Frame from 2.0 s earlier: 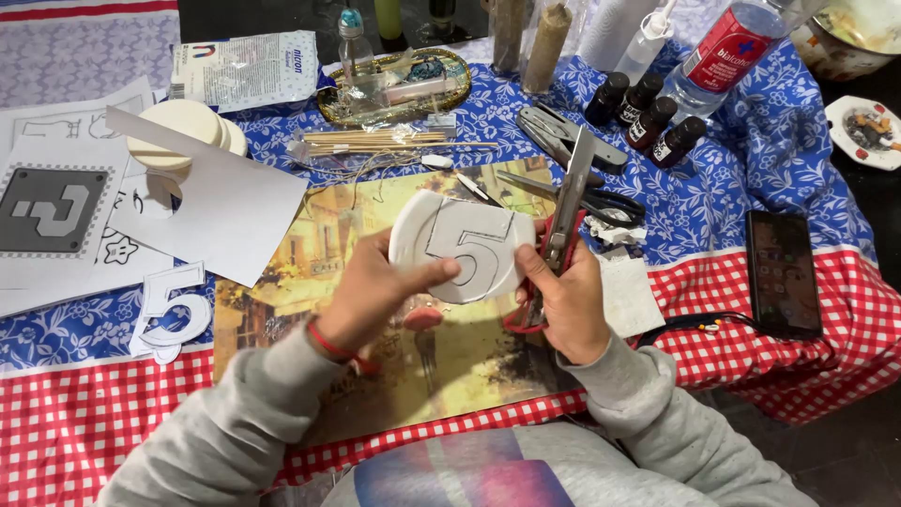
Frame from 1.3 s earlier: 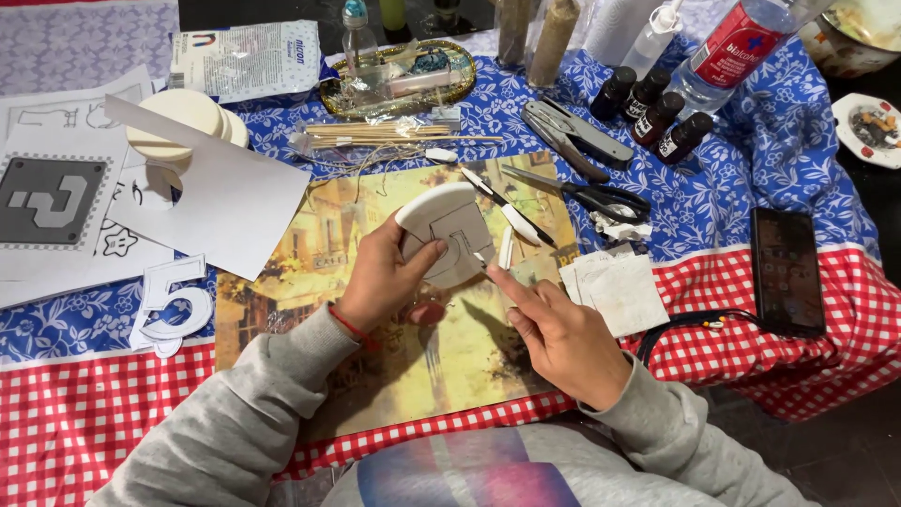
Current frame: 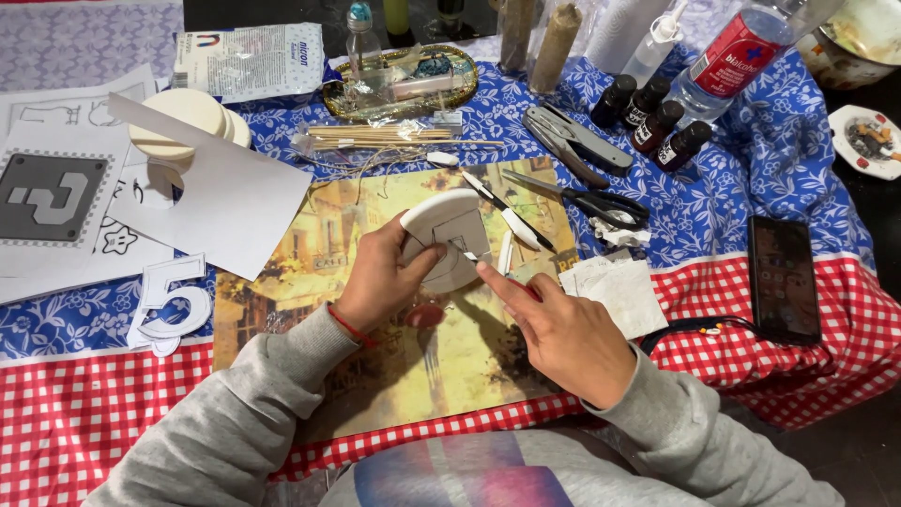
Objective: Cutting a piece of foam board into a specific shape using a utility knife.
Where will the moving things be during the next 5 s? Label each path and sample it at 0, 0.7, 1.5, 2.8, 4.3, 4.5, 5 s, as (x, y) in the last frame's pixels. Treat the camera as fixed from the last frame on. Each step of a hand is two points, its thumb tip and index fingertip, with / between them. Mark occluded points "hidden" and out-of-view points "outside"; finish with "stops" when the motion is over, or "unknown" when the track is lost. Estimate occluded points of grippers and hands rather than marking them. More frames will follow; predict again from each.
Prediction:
white foam piece with number 5 template: (446, 239) (445, 241) (444, 239) (433, 228) (425, 226) stops
red utility knife: (476, 261) (476, 261) (476, 259) (471, 254) (454, 247) (456, 251) (458, 256)
left hand: (442, 249)/(432, 220) (441, 251)/(431, 220) (440, 249)/(429, 218) (435, 248)/(419, 218) (428, 243)/(414, 217) stops
right hand: (517, 315)/(482, 264) (515, 312)/(484, 263) (511, 315)/(483, 261) (501, 311)/(480, 259) (483, 301)/(467, 248) (485, 306)/(469, 252) (489, 312)/(470, 258)

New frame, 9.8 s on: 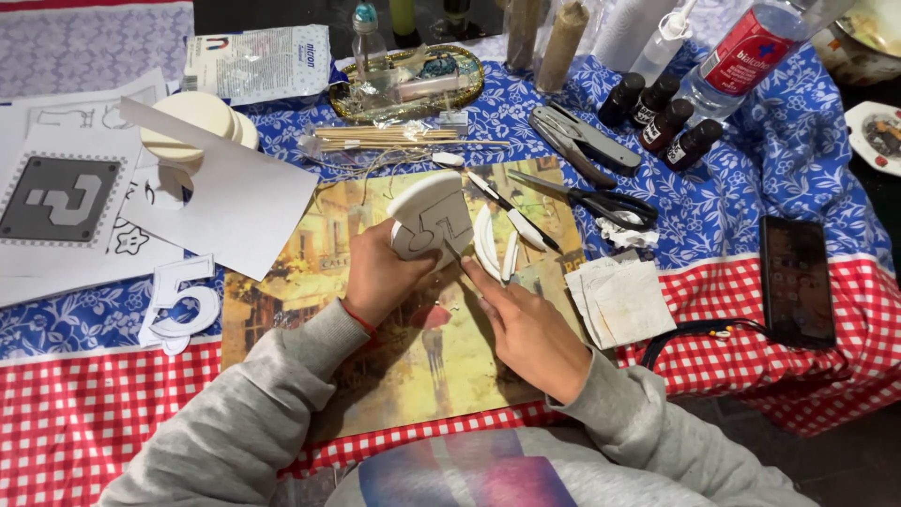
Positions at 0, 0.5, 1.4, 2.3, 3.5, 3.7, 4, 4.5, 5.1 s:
white foam piece with number 5 template: (431, 218) (427, 215) (382, 176) (431, 219) (448, 245) (449, 246) (451, 246) (439, 240) (451, 242)
red utility knife: (456, 253) (455, 258) (554, 259) (546, 280) stops
left hand: (436, 252)/(426, 227) (434, 249)/(420, 223) (408, 221)/(395, 197) (452, 259)/(449, 213) (424, 240)/(432, 215) (423, 239)/(432, 214) (423, 239)/(432, 214) (411, 232)/(416, 202) (426, 233)/(432, 209)
right hand: (483, 307)/(465, 255) (480, 304)/(463, 255) (546, 273)/(561, 213) (489, 247)/(475, 225) (499, 241)/(488, 215) (497, 241)/(488, 214) (495, 241)/(486, 215) (512, 223)/(507, 198) (527, 210)/(507, 216)

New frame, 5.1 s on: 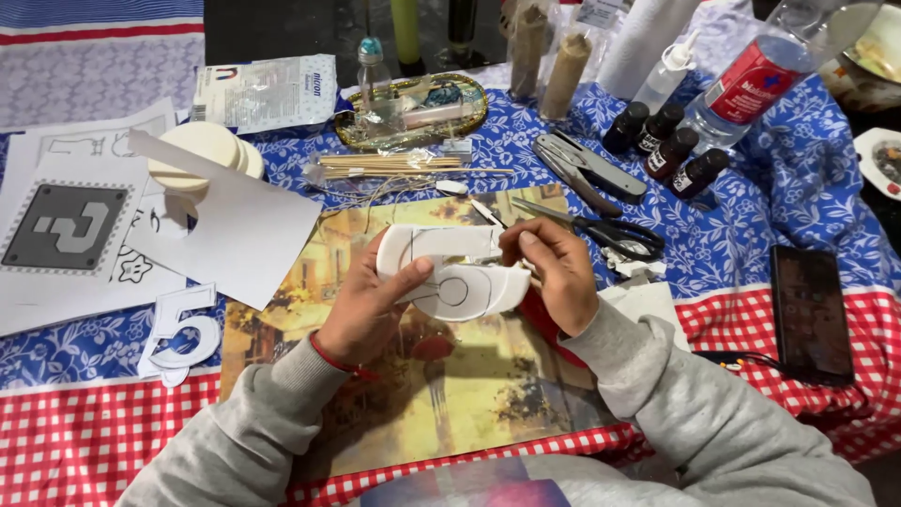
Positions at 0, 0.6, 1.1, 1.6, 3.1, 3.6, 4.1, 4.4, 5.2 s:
white foam piece with number 5 template: (449, 269) (441, 267) (446, 266) (433, 248) (457, 253) (458, 254) (457, 255) (456, 252) (447, 247)
red utility knife: (541, 317) (541, 317) (541, 317) (541, 317) (502, 324) (507, 323) (492, 325) (493, 321) (506, 319)
left hand: (424, 262)/(430, 237) (436, 277)/(434, 246) (442, 290)/(445, 261) (427, 268)/(423, 248) (444, 278)/(437, 266) (442, 277)/(437, 266) (443, 277)/(433, 272) (443, 283)/(432, 273) (444, 277)/(433, 259)
right hand: (524, 238)/(504, 243) (503, 255)/(489, 256) (506, 251)/(494, 251) (528, 244)/(540, 206) (514, 346)/(499, 284) (518, 343)/(502, 288) (510, 338)/(494, 284) (514, 344)/(497, 285) (533, 354)/(517, 297)

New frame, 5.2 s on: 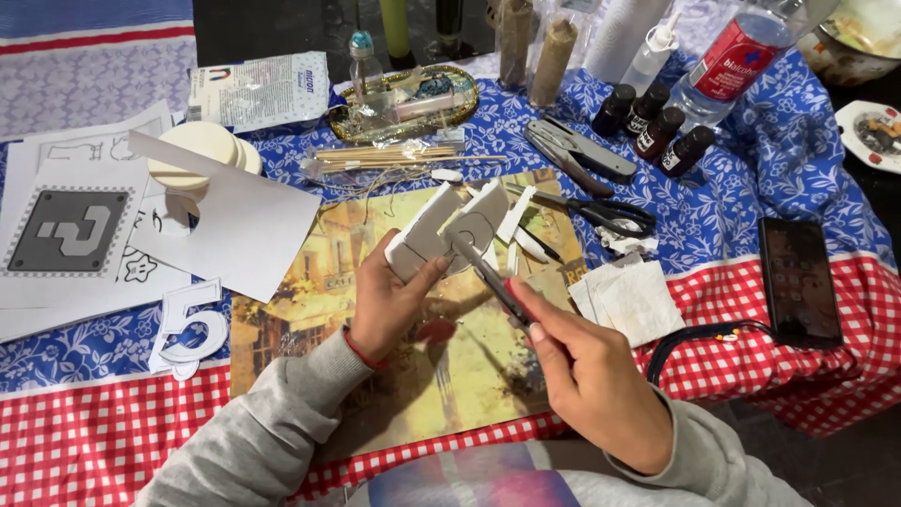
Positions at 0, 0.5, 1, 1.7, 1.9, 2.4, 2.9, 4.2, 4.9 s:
white foam piece with number 5 template: (445, 232) (449, 234) (455, 237) (455, 249) (463, 253) (484, 300) (469, 296) (434, 252) (422, 253)
red utility knife: (504, 292) (501, 292) (496, 295) (530, 324) (526, 311) (548, 321) stops
left hand: (443, 262)/(431, 246) (444, 266)/(431, 252) (446, 269)/(431, 259) (442, 278)/(444, 251) (449, 283)/(452, 253) (455, 308)/(462, 271) (449, 299)/(440, 265) (413, 263)/(431, 232) (399, 246)/(419, 223)
right hand: (533, 332)/(515, 277) (529, 334)/(509, 276) (521, 331)/(497, 273) (545, 336)/(538, 313) (551, 312)/(545, 290) (508, 283)/(462, 285) (476, 285)/(452, 283) (479, 250)/(468, 240) (501, 211)/(491, 195)

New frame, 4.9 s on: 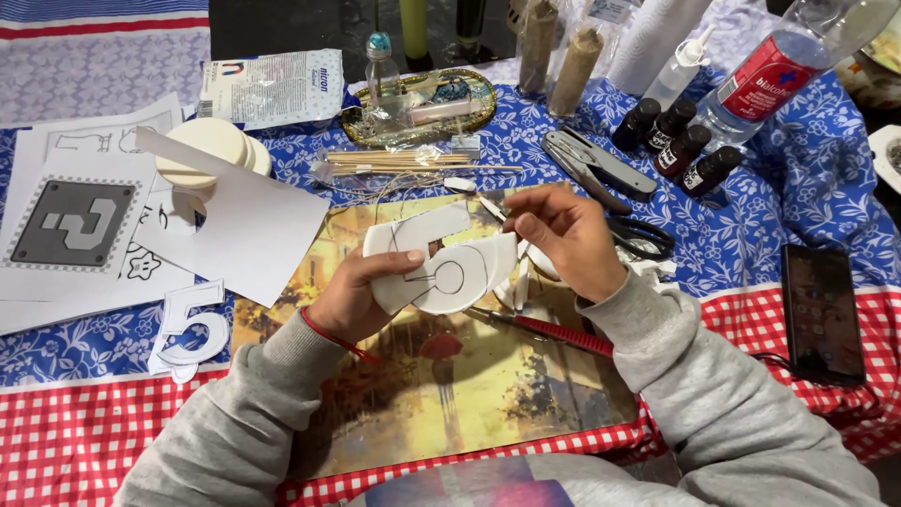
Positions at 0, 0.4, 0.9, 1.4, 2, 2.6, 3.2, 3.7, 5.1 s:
white foam piece with number 5 template: (438, 261) (458, 226) (461, 246) (444, 228) (453, 254) (456, 257) (456, 257) (454, 257) (431, 233)
red utility knife: (553, 332) (553, 332) (531, 327) (579, 311) (555, 329) (522, 318) (511, 307) (499, 298) (480, 300)
left hand: (415, 253)/(436, 230) (420, 248)/(442, 233) (460, 278)/(458, 252) (444, 258)/(442, 241) (464, 284)/(458, 261) (468, 286)/(461, 263) (467, 285)/(460, 264) (465, 286)/(458, 262) (448, 264)/(436, 233)
right hand: (520, 222)/(510, 206) (516, 219)/(508, 203) (537, 373)/(553, 323) (583, 336)/(577, 306) (548, 353)/(558, 290) (530, 357)/(518, 298) (526, 355)/(511, 292) (523, 354)/(504, 291) (502, 351)/(489, 293)

